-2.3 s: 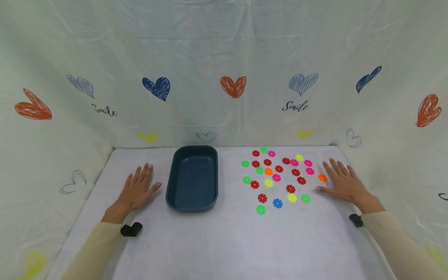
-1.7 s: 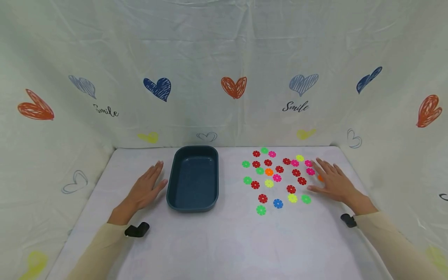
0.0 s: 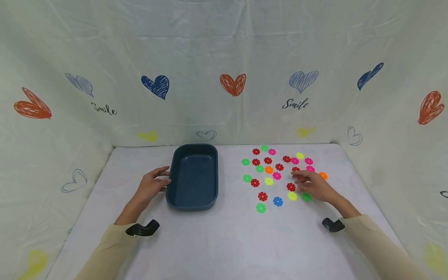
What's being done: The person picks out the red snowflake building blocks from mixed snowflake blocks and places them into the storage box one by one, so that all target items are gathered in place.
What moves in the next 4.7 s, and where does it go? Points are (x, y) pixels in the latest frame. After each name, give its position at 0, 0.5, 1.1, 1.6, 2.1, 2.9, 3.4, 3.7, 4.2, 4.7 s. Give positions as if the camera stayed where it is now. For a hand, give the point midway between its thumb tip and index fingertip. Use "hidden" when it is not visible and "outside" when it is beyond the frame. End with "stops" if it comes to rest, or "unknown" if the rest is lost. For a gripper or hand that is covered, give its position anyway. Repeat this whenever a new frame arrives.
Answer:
red snowflake block: (291, 187) (291, 187) (291, 187) (290, 187) (290, 187) (290, 188) (285, 179) (276, 176) (261, 171) (245, 168)
right hand: (293, 183) (291, 184) (289, 187) (289, 188) (288, 189) (291, 187) (286, 178) (277, 174) (261, 170) (245, 167)

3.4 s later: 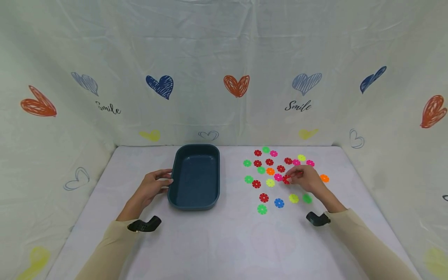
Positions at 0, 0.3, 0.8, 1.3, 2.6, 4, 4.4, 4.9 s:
red snowflake block: (286, 180) (278, 177) (263, 172) (247, 169) (212, 165) (191, 160) (187, 161) (187, 162)
right hand: (288, 180) (279, 175) (263, 171) (247, 168) (211, 164) (190, 159) (186, 160) (185, 161)

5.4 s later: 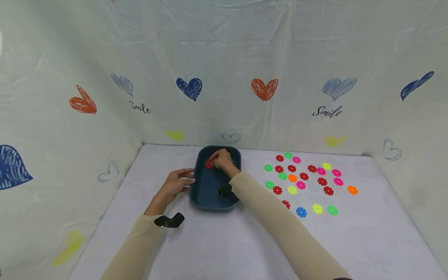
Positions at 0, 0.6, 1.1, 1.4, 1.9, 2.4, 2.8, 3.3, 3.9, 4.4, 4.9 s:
right hand: (208, 164) (210, 163) (208, 163) (210, 161) (217, 161) (232, 168) (247, 173) (269, 185) (281, 193) (285, 198) (283, 201)

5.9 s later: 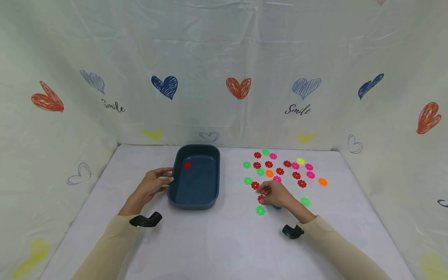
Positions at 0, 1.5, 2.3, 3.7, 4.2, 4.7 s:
red snowflake block: (261, 199) (258, 196) (238, 179) (196, 166) (190, 166) (187, 165)
right hand: (257, 199) (257, 196) (237, 179) (193, 166) (188, 165) (186, 165)

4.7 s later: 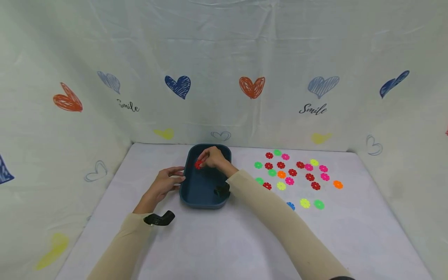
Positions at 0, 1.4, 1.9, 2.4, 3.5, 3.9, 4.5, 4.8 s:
right hand: (197, 165) (195, 170) (195, 170) (196, 169) (221, 167) (237, 173) (264, 183) (270, 185)

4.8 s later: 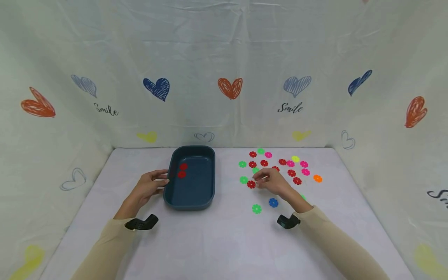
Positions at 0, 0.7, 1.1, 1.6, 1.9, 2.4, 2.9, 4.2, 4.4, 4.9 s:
red snowflake block: (251, 184) (251, 184) (251, 184) (251, 183) (250, 184) (251, 185) (251, 187) (219, 172) (212, 173) (200, 175)
right hand: (253, 183) (253, 185) (251, 184) (248, 186) (248, 186) (249, 187) (250, 187) (217, 171) (210, 172) (197, 175)

